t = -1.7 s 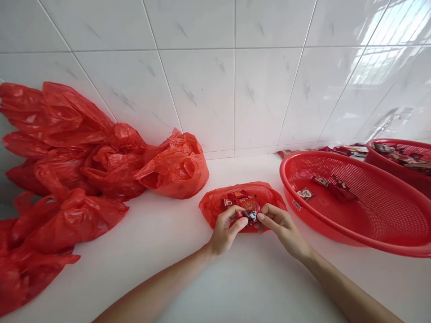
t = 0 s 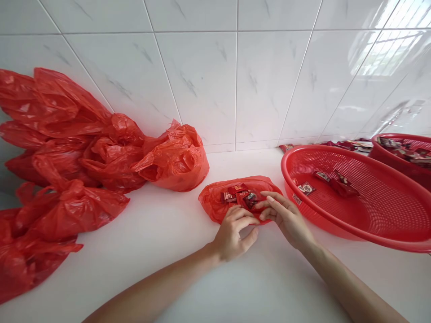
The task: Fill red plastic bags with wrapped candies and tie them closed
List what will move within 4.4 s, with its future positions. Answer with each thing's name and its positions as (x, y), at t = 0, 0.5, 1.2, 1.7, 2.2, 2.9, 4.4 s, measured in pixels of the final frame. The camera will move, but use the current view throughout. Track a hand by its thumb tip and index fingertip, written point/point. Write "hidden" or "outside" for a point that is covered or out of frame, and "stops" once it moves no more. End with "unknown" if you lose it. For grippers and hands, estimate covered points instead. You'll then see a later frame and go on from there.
red plastic bag with candies: (240, 197) (242, 198) (245, 205) (244, 203) (243, 203) (241, 206) (245, 217)
left hand: (258, 228)/(262, 226) (245, 216)/(253, 216) (242, 216)/(249, 199) (237, 211)/(243, 192) (204, 200)/(213, 190) (200, 199)/(201, 205) (259, 180)/(250, 165)
right hand: (267, 197)/(262, 196) (258, 212)/(254, 213) (259, 219)/(252, 192) (262, 212)/(254, 197) (275, 211)/(267, 204) (272, 210)/(272, 203) (270, 185)/(270, 181)

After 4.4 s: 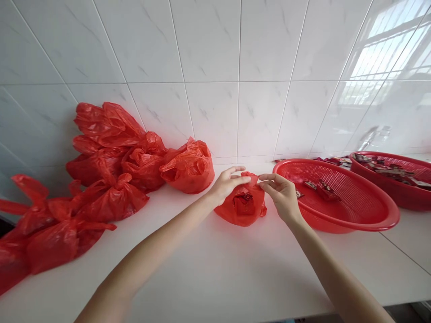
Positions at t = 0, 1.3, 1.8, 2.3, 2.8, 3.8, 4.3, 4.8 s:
red plastic bag with candies: (242, 203) (255, 199) (256, 200) (250, 191) (249, 196) (248, 188) (254, 194) (249, 199)
left hand: (252, 178)/(247, 169) (214, 172)/(203, 141) (250, 166)/(241, 152) (230, 138)/(227, 148) unknown
right hand: (259, 180)/(260, 179) (268, 170)/(266, 175) (273, 165)/(266, 171) (286, 154)/(279, 166) (269, 144)/(268, 160) (250, 156)/(249, 165) (257, 147)/(255, 154) unknown

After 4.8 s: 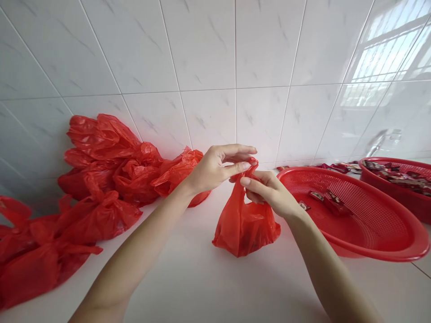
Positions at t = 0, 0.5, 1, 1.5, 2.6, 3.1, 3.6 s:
red plastic bag with candies: (246, 224) (253, 216) (256, 218) (245, 215) (228, 190) (230, 216) (255, 236)
left hand: (252, 164)/(257, 153) (243, 182)/(244, 180) (244, 188)/(247, 183) (242, 180)/(248, 185) (207, 165)/(203, 173) (229, 170)/(229, 173) (264, 215)/(261, 214)

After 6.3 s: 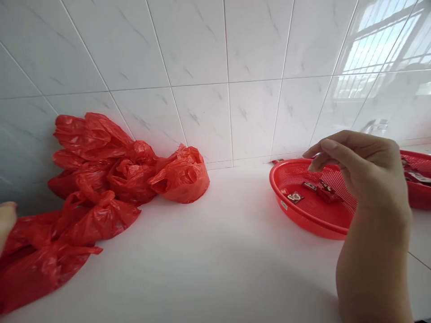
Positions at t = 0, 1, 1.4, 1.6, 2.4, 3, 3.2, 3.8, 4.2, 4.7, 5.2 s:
bundle of spare red bags: (182, 175) (183, 172) (188, 178) (200, 184) (209, 182) (189, 172) (180, 168) stops
empty red plastic bag: hidden hidden hidden hidden (237, 158) (258, 163) (255, 172) (245, 176) (235, 198) (226, 208) (235, 212)
right hand: (318, 142)/(314, 153) (254, 212)/(244, 198) (229, 206)/(214, 189) (221, 198)/(209, 185) (256, 153)/(250, 146) (279, 143)/(278, 133) (266, 153)/(265, 140) (261, 160)/(260, 154) (246, 178)/(238, 164) (242, 211)/(251, 218) (250, 221)/(238, 203)

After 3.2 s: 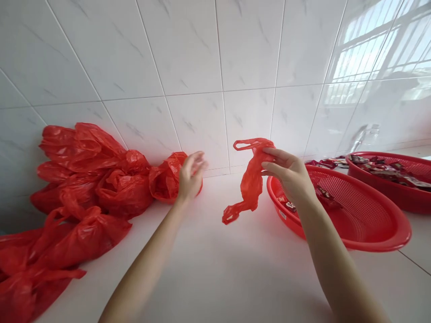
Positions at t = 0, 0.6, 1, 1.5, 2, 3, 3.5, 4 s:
empty red plastic bag: (252, 181) (242, 185) (232, 210) (222, 221) (233, 223) (232, 219) (232, 218) (238, 225)
left hand: (207, 164)/(205, 156) (233, 186)/(231, 176) (236, 193)/(236, 198) (220, 211)/(206, 207) (214, 227)/(226, 208) (210, 233)/(217, 221) (208, 236)/(225, 222) (224, 221)/(227, 223)
right hand: (262, 162)/(261, 148) (258, 169)/(257, 163) (242, 188)/(234, 173) (239, 224)/(249, 232) (248, 233)/(236, 213) (250, 239)/(250, 227) (253, 221)/(245, 213) (250, 226)/(243, 219)

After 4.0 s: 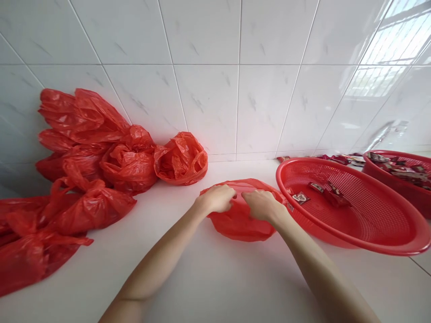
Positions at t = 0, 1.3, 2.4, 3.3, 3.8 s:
empty red plastic bag: (241, 212) (236, 208) (240, 206) (240, 206) (237, 201)
left hand: (227, 206)/(230, 208) (218, 223)/(231, 207) unknown
right hand: (253, 214)/(247, 206) (261, 208)/(250, 208) (262, 218)/(252, 211) (261, 214)/(252, 209) (255, 205)/(246, 201)

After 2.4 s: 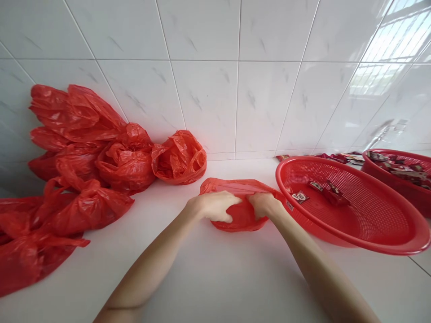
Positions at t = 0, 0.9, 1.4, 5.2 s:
handful of wrapped candies: (331, 193) (331, 193) (331, 193) (296, 172)
right hand: (261, 218)/(252, 210) (261, 214)/(252, 208) (254, 205)/(246, 200) (289, 164)/(285, 166)

